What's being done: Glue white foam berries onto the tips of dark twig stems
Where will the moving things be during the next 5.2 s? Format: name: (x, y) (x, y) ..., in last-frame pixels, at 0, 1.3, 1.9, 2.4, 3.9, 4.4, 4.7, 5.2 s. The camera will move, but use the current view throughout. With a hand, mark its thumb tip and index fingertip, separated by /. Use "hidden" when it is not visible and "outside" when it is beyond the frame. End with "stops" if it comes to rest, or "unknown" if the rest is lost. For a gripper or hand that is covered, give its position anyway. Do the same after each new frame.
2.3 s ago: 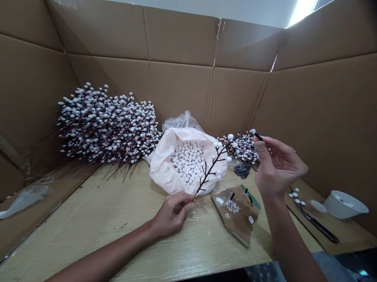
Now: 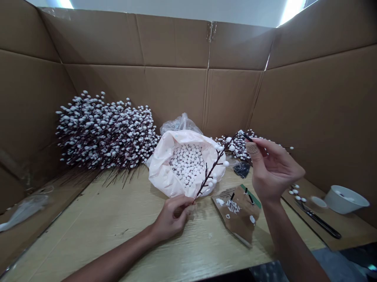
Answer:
dark twig stem with white berries: (212, 168) (209, 157) (208, 142) (209, 136) (172, 61) (169, 56) (173, 48) (178, 46)
short black glue applicator stick: (249, 139) (262, 217) hidden hidden hidden hidden hidden hidden
white foam berry: hidden hidden hidden hidden hidden hidden (198, 119) (203, 112)
left hand: (193, 206)/(195, 209) (196, 205)/(197, 201) (212, 215)/(207, 210) (205, 218)/(197, 209) (177, 124)/(176, 120) (175, 123)/(172, 120) (180, 123)/(175, 118) (185, 125)/(180, 120)
right hand: (248, 147)/(255, 141) (265, 217)/(263, 218) (247, 216)/(237, 196) (193, 196)/(195, 198) (179, 173)/(183, 174) (180, 147)/(183, 147) (192, 124)/(191, 112) (203, 111)/(199, 107)

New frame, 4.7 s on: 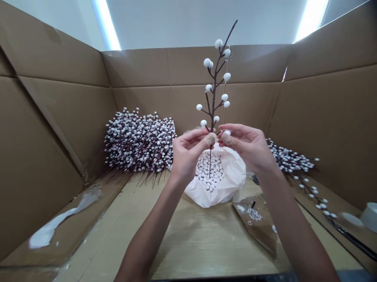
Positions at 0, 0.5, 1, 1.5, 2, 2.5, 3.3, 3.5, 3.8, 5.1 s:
dark twig stem with white berries: (214, 90) (218, 88) (215, 93) (221, 97) stops
left hand: (216, 138)/(211, 134) (219, 140)/(214, 135) (221, 138)/(216, 136) (224, 140)/(221, 135) (223, 139)/(217, 135) (225, 141)/(216, 137) (224, 140)/(217, 137) (224, 140)/(216, 136) (224, 141)/(216, 136) (219, 144)/(215, 133)
right hand: (223, 138)/(221, 129) (231, 128)/(228, 125) (237, 130)/(242, 133) (234, 130)/(238, 130) (229, 131)/(229, 131) (227, 132)/(226, 131) (226, 134)/(226, 132) (225, 133)/(225, 131) (224, 133)/(224, 132) (233, 129)/(224, 130)

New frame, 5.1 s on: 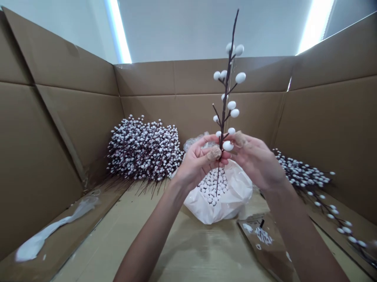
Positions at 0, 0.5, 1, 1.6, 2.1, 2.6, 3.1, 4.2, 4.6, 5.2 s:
dark twig stem with white berries: (225, 106) (230, 118) (238, 116) (253, 115) (249, 118) (245, 117) (234, 122) (227, 132) (226, 133) (223, 133)
white foam berry: (228, 146) (237, 148) hidden hidden hidden hidden hidden hidden hidden hidden
left hand: (223, 152)/(219, 140) (230, 155)/(215, 152) (243, 160)/(222, 159) (217, 182)/(218, 180) (220, 187)/(222, 184) (224, 185)/(225, 181) (213, 148)/(208, 141) (215, 141)/(216, 137) (216, 143)/(217, 139) (221, 144)/(219, 141)
right hand: (238, 136)/(228, 137) (246, 131)/(234, 130) (238, 137)/(235, 134) (246, 130)/(245, 132) (244, 132)/(242, 135) (241, 134)/(239, 136) (235, 142)/(232, 140) (232, 149)/(228, 145) stops

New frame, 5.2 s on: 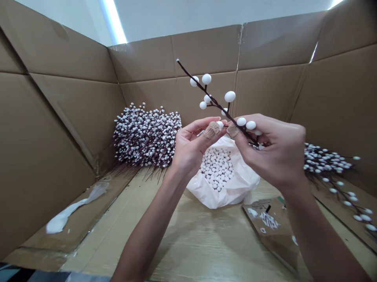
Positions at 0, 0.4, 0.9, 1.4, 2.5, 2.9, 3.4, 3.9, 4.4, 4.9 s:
dark twig stem with white berries: (225, 113) (227, 112) (228, 111) (229, 111) (239, 110) (259, 107) (246, 114) (267, 119) (267, 123) (265, 123)
white foam berry: (220, 125) (220, 126) (221, 126) (222, 125) (228, 114) (247, 100) (236, 103) hidden hidden hidden
left hand: (221, 126)/(220, 123) (223, 128)/(221, 123) (224, 125)/(222, 123) (225, 127)/(222, 122) (222, 133)/(212, 114) (267, 188)/(262, 177) (260, 171)/(258, 172) (254, 180)/(257, 183) (249, 185)/(250, 179) (220, 175)/(226, 177)
right hand: (235, 132)/(229, 129) (234, 132)/(229, 129) (234, 132)/(227, 128) (234, 133)/(227, 129) (233, 120)/(233, 121) (252, 104)/(250, 110) (244, 113)/(250, 108) (276, 97)/(267, 102) (266, 102)/(262, 104) (263, 103)/(259, 106)

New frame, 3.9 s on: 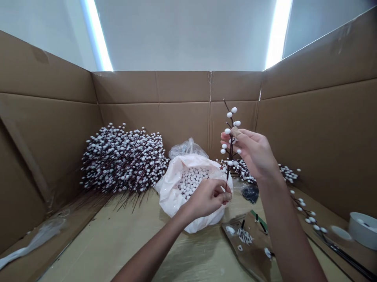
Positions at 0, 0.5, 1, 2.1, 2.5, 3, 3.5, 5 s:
dark twig stem with white berries: (231, 145) (229, 149) (227, 149) (215, 157) (209, 162) (209, 166) (210, 168) (208, 170)
white foam berry: hidden hidden hidden (194, 160) (190, 150) (191, 150) (193, 152) (193, 156)
left hand: (228, 198)/(231, 200) (225, 203)/(226, 197) (201, 196)/(207, 197) (190, 160)/(191, 152) (186, 153)/(187, 142) (187, 153)/(187, 145) (188, 155)/(187, 146) (196, 159)/(189, 151)
right hand: (232, 131)/(228, 133) (226, 134)/(224, 135) (223, 134)/(221, 136) (208, 146)/(206, 148) (202, 151)/(199, 152) (199, 155)/(200, 158) (200, 156)/(200, 160) (198, 159)/(195, 158)

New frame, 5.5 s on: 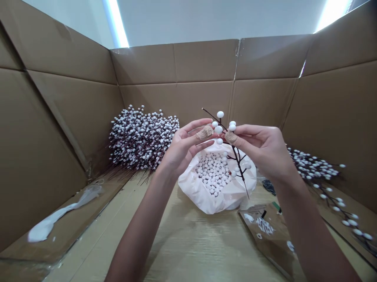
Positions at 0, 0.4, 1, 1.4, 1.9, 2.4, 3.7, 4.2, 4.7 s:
dark twig stem with white berries: (233, 149) (234, 140) (231, 143) (239, 146) (246, 143) (289, 146) (252, 167) (244, 174) (250, 181)
white foam berry: (219, 130) (225, 120) hidden hidden hidden hidden hidden hidden hidden
white foam berry: hidden hidden hidden hidden hidden hidden (216, 142) (215, 131) (219, 135)
left hand: (210, 132)/(211, 121) (234, 170)/(234, 151) (233, 156)/(233, 160) (236, 157)/(235, 163) (234, 155)/(231, 146) (208, 177)/(214, 177) (213, 147)/(220, 134) (212, 136)/(215, 126) (215, 139)/(221, 129)
right hand: (226, 137)/(224, 136) (233, 130)/(230, 130) (239, 139)/(235, 118) (240, 125)/(236, 127) (255, 119)/(253, 122) (319, 110)/(318, 113) (240, 137)/(240, 142) (231, 147)/(231, 150) (232, 152)/(235, 157)

